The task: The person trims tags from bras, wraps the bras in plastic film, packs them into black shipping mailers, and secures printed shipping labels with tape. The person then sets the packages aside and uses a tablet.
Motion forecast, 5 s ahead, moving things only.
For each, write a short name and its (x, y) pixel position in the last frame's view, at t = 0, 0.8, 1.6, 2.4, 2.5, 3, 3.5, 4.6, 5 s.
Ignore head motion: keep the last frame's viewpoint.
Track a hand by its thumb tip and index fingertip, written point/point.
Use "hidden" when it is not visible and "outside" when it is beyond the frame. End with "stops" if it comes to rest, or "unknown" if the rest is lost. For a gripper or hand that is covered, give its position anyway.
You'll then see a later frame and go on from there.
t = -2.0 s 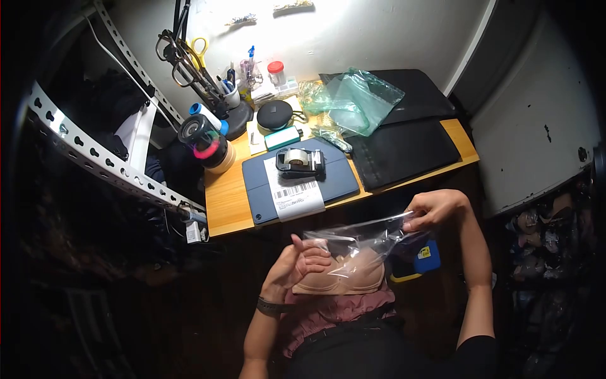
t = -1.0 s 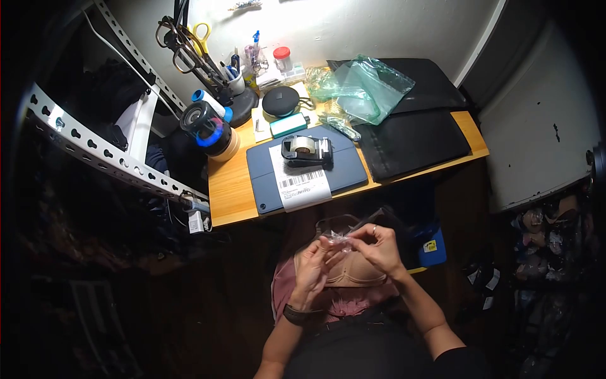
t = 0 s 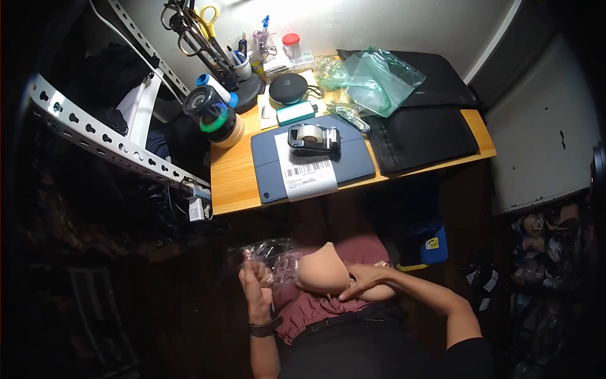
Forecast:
beige bra: (341, 276) (355, 279) (339, 244) (323, 235) (327, 241) (341, 242) (330, 244) stops
clear plastic bag: (272, 262) (313, 241) (343, 244) (327, 242) (332, 248) (345, 249) (335, 252) (330, 255) (330, 255)
left hand: (243, 256)/(252, 274) (333, 242)/(331, 235) (345, 270)/(337, 252) (295, 254)/(292, 248) (298, 261)/(295, 255) (307, 273)/(306, 271) (304, 279)/(305, 274) (302, 269)/(296, 258) (307, 187)/(288, 158)
right hand: (339, 295)/(334, 279) (331, 271)/(325, 266) (338, 234)/(333, 231) (339, 228)/(324, 230) (342, 244)/(328, 246) (355, 277)/(348, 266) (376, 277)/(375, 265) (368, 245)/(374, 225) (307, 170)/(312, 128)

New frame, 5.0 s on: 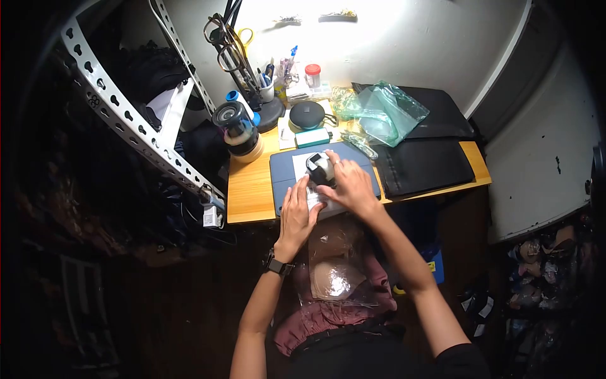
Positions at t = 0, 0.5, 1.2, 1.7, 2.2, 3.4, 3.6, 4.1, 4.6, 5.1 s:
left hand: (320, 204)/(306, 175) (328, 197)/(327, 161) (300, 245)/(306, 223) (315, 313)/(325, 302) (302, 269)/(306, 280) (307, 269)/(308, 276) (305, 271)/(304, 278) (294, 268)/(280, 255) (330, 195)/(331, 162) (332, 227)/(340, 212)
right hand: (322, 188)/(329, 152) (336, 187)/(343, 191) (385, 208)/(368, 232) (369, 305)/(360, 296) (372, 268)/(371, 276) (315, 275)/(315, 265) (317, 263)/(312, 251) (353, 207)/(347, 198) (337, 184)/(343, 186) (339, 290)/(336, 285)

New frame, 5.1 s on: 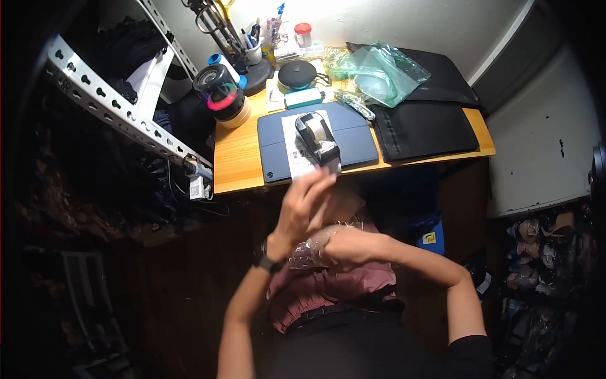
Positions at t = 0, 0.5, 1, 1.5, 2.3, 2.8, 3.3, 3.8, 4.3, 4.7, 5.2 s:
beige bra: (337, 226) (336, 230) (341, 224) (341, 224) (342, 223) (341, 224) (339, 246) (339, 240) (339, 240) (339, 240) (420, 260)
clear plastic bag: (327, 234) (334, 232) (338, 227) (338, 227) (341, 225) (340, 227) (339, 247) (340, 243) (340, 243) (340, 243) (403, 271)
black shipping mailer: (425, 132) (425, 132) (425, 132) (425, 132) (425, 132) (425, 132) (425, 132) (429, 130) (412, 213) (323, 212) (341, 224)
left hand: (325, 194)/(333, 176) (341, 250)/(327, 213) (331, 200)/(314, 176) (322, 153)/(324, 118) (344, 229)/(328, 208) (341, 231)/(324, 213) (323, 257)/(328, 253) (283, 246)/(270, 228) (357, 213)/(360, 205) (296, 218)/(292, 204) (327, 241)/(322, 228)
right hand: (335, 263)/(331, 257) (343, 230)/(344, 216) (346, 167)/(342, 165) (320, 140)/(331, 140) (357, 235)/(362, 216) (342, 217)/(347, 224) (362, 208)/(369, 198) (439, 108)/(439, 112) (376, 224)/(381, 219) (313, 233)/(339, 230) (407, 279)/(382, 254)

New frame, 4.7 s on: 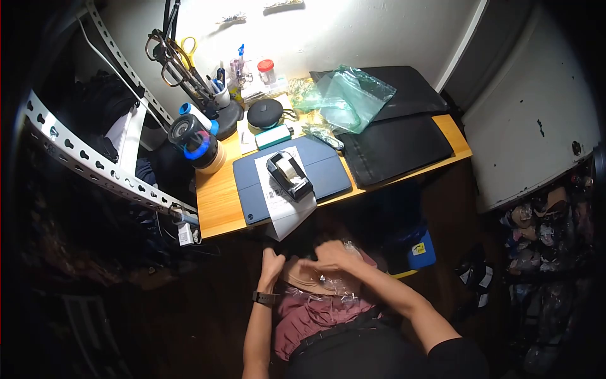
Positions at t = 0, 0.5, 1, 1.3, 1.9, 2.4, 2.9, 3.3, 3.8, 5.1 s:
beige bra: (320, 278) (388, 287) (360, 283) (357, 278) (344, 277) (353, 260) hidden hidden hidden hidden
clear plastic bag: (324, 279) (389, 290) (359, 286) (356, 282) (345, 281) (355, 266) (343, 267) hidden hidden hidden
black shipping mailer: (308, 243) (326, 252) (338, 246) (337, 245) (337, 247) (339, 244) (330, 247) (325, 259) (338, 261) (323, 258)
left hand: (283, 252)/(278, 239) (315, 270)/(308, 259) (337, 278)/(334, 260) (327, 278)/(326, 266) (325, 285)/(324, 266) (339, 282)/(338, 267) (338, 287)/(336, 267) (321, 289)/(318, 280) (334, 240)/(325, 221) (302, 280)/(309, 278)
right hand: (300, 265)/(326, 258) (396, 295)/(370, 275) (347, 290)/(352, 260) (345, 272)/(362, 259) (345, 267)/(354, 263) (352, 271)/(350, 260) (343, 256)/(338, 252) (334, 260)/(328, 256) (356, 248)/(354, 237) (321, 281)/(317, 274)

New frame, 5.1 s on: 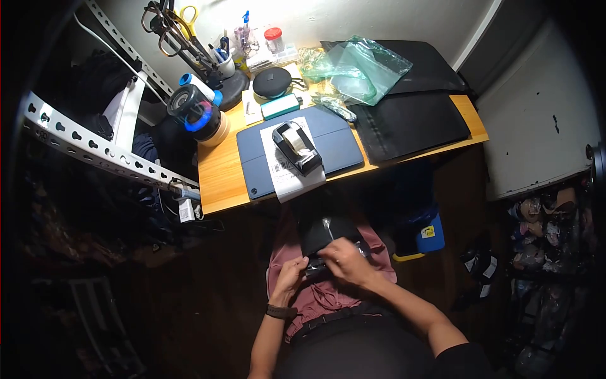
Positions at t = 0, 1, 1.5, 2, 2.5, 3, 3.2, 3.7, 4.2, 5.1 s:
black shipping mailer: (329, 237) (327, 242) (328, 235) (333, 236) (346, 262) (355, 258) (352, 257) (352, 259) (336, 254) (302, 269)
left hand: (307, 259)/(315, 257) (290, 263)/(290, 248) (301, 261)/(302, 255) (302, 249)/(297, 259) (283, 265)/(295, 259) (297, 253)/(297, 252) (295, 254)/(295, 252) (298, 248)/(300, 246) (304, 230)/(306, 232) (301, 210)/(274, 197)
right hand: (327, 262)/(323, 254) (364, 249)/(353, 245) (358, 247)/(358, 242) (388, 228)/(393, 236) (394, 237)/(396, 240) (392, 244)/(397, 244) (393, 238)/(397, 240) (406, 164)/(411, 168) (378, 191)/(380, 184) (305, 196)/(302, 179)

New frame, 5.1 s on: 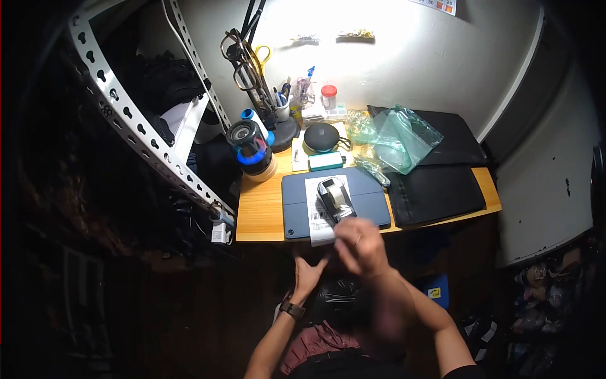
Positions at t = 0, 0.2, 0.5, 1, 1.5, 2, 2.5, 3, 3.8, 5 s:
black tape dispenser: (335, 200) (335, 200) (356, 188) stops
black shipping mailer: (335, 301) (335, 301) (335, 301) (335, 301) (335, 301) (335, 301) (335, 301) (344, 294) (346, 294) hidden
white printed shipping label: (324, 216) (323, 217) (320, 234) (313, 264) (338, 283) (328, 305) (327, 298) (324, 297) (327, 298) hidden
white label backing strip: hidden hidden (319, 274) (324, 287) (280, 332) (285, 309) (287, 323) (266, 329) (276, 311) (370, 321)
left hand: (326, 257)/(304, 240) (328, 243)/(315, 237) (314, 270)/(312, 264) (321, 288)/(312, 287) (291, 318)/(300, 302) (320, 318)/(325, 319) (314, 307)/(316, 311) (293, 318)/(300, 322) (321, 325)/(310, 283) (322, 302)/(347, 312)
right hand: (339, 245)/(341, 230) (332, 220)/(348, 187) (360, 207)/(371, 181) (342, 267)/(342, 261) (362, 306)/(359, 300) (333, 291)/(337, 286) (325, 277)/(328, 273) (306, 301)/(325, 275) (345, 311)/(363, 274) (338, 318)/(340, 268)

